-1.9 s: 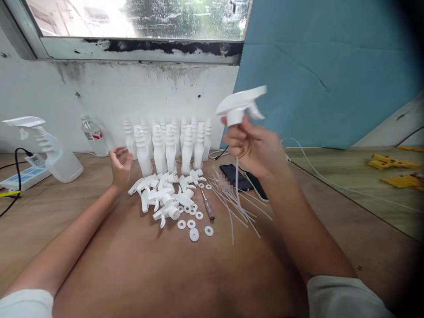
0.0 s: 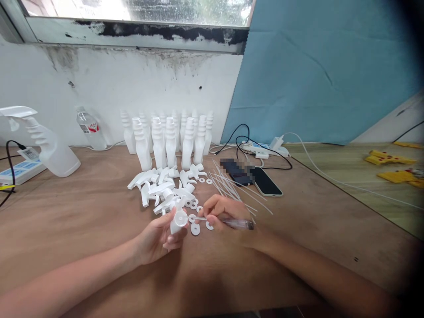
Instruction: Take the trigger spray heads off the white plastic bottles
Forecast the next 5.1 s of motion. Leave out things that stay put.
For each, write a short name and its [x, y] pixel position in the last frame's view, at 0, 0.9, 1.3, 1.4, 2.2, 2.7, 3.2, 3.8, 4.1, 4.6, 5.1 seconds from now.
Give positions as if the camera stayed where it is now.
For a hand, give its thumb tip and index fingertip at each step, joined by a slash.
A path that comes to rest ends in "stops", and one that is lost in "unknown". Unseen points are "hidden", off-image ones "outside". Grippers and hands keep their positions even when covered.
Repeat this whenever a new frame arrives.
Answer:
white trigger spray head: [178, 222] [182, 222] [181, 226] [181, 225] [181, 228] [180, 232] [180, 227] [178, 225] stops
small screwdriver: [229, 223] [223, 242] [228, 238] [228, 237] [229, 232] [226, 226] [218, 212] [208, 210] [219, 222] [221, 229] [217, 217]
left hand: [178, 207]/[187, 217] [181, 209]/[188, 226] [182, 210]/[188, 227] [181, 211]/[188, 226] [183, 214]/[189, 224] [185, 216]/[189, 227] [182, 212]/[189, 227] [179, 208]/[187, 228] [177, 205]/[186, 226] [178, 206]/[185, 223] [178, 206]/[184, 231]
right hand: [207, 217]/[212, 224] [202, 226]/[215, 240] [208, 222]/[215, 239] [210, 222]/[216, 238] [212, 217]/[213, 238] [208, 213]/[216, 233] [205, 201]/[213, 215] [203, 198]/[204, 209] [206, 213]/[203, 223] [208, 218]/[204, 229] [210, 205]/[208, 220]

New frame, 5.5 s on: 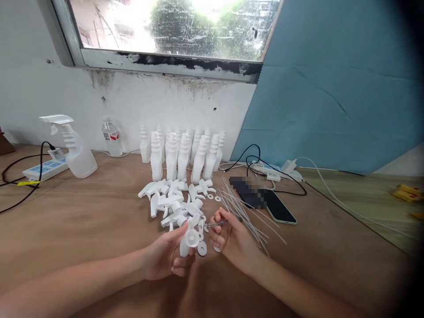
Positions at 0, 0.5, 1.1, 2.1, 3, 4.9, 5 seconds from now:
white trigger spray head: [189, 241] [190, 198] [197, 187] stops
small screwdriver: [217, 223] [231, 219] [223, 224] stops
white plastic bottle: [79, 158] [79, 158] [79, 158] [83, 156] [154, 154] [153, 198] [147, 178]
white trigger spray head: [59, 122] [59, 122] [59, 122] [63, 122] [181, 106] hidden hidden
left hand: [189, 222]/[193, 251] [192, 207]/[192, 201] [195, 190]/[196, 185] [96, 161]/[69, 153] [147, 173]/[138, 151] [147, 176]/[152, 172] [138, 167]/[139, 163]
right hand: [221, 208]/[219, 220] [221, 218]/[220, 222] [227, 221]/[214, 217] [237, 214]/[228, 206] [229, 185]/[224, 171] unknown

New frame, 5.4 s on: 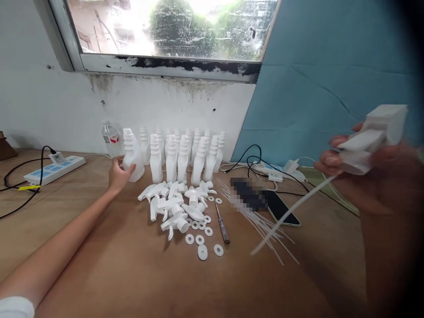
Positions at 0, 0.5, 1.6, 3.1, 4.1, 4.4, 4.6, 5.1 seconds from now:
small screwdriver: [222, 226] [222, 226] [222, 226] [244, 250] [237, 271] [240, 260] [242, 252] [240, 299]
white plastic bottle: [133, 158] [144, 161] stops
white trigger spray head: [371, 139] [294, 163] [195, 254] [183, 247] [185, 253] [186, 253] [187, 256] [189, 252]
thin white dip tube: [291, 210] [288, 246] [259, 270] hidden hidden hidden hidden hidden
white ring washer: hidden hidden hidden [192, 244] [195, 247] [195, 249] [195, 254] [200, 247]
left hand: [135, 165]/[124, 157] [144, 166]/[137, 162] [211, 268]/[201, 254] [189, 226]/[182, 263] [191, 232]/[187, 270] [190, 232]/[186, 271] [192, 234]/[182, 273] [194, 234]/[187, 271]
right hand: [355, 140]/[332, 130] [289, 163]/[276, 153] [210, 259]/[217, 276] [224, 250]/[220, 249] [217, 268]/[216, 275] unknown

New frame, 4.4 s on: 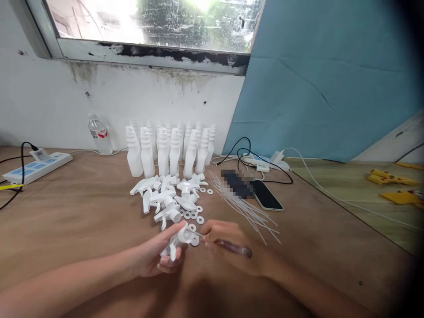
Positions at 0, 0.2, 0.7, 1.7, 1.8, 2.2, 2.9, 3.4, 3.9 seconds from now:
small screwdriver: [228, 241] [230, 234] [227, 274] [226, 270] [229, 267] [225, 276] [230, 280] [232, 258] [226, 263]

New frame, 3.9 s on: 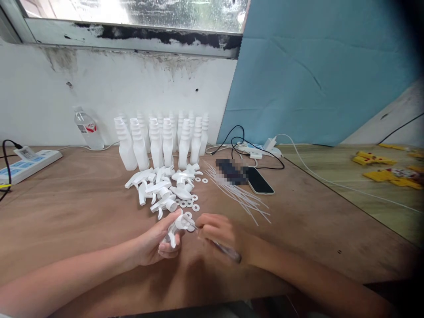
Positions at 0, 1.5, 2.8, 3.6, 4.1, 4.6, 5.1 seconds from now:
small screwdriver: [219, 244] [219, 248] [226, 233] [219, 215] [211, 200] stops
white trigger spray head: [178, 227] [179, 226] [177, 236] [172, 215] [161, 190] [155, 183] [152, 183]
white ring washer: [186, 222] [188, 222] [186, 233] [196, 239] stops
left hand: [180, 211]/[176, 243] [182, 211]/[177, 242] [185, 216]/[173, 244] [180, 221]/[177, 212] [163, 198]/[168, 189] [142, 183]/[157, 173] [112, 173]/[113, 172]
right hand: [202, 237]/[206, 245] [204, 237]/[211, 245] [210, 239]/[211, 243] [206, 214]/[212, 221] [214, 202]/[202, 198] [213, 198]/[200, 197] [212, 199]/[200, 197]

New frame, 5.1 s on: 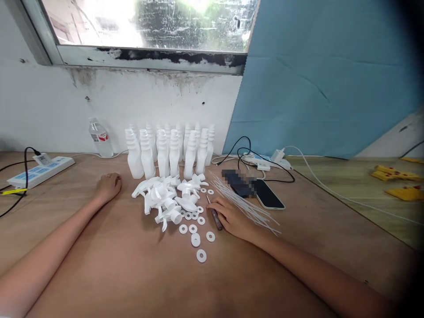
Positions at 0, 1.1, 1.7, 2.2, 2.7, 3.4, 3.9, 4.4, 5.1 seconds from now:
white trigger spray head: hidden hidden hidden hidden hidden hidden [161, 197] [162, 196] [181, 227]
left hand: [119, 180]/[120, 180] [123, 180]/[121, 176] [129, 181]/[127, 173] unknown
right hand: [218, 212]/[206, 209] [218, 211]/[206, 209] [218, 211]/[205, 208] [217, 210]/[206, 209] [218, 210]/[206, 209] [218, 210]/[206, 210] [219, 216]/[205, 214] [211, 230]/[201, 231] [207, 231]/[198, 230]

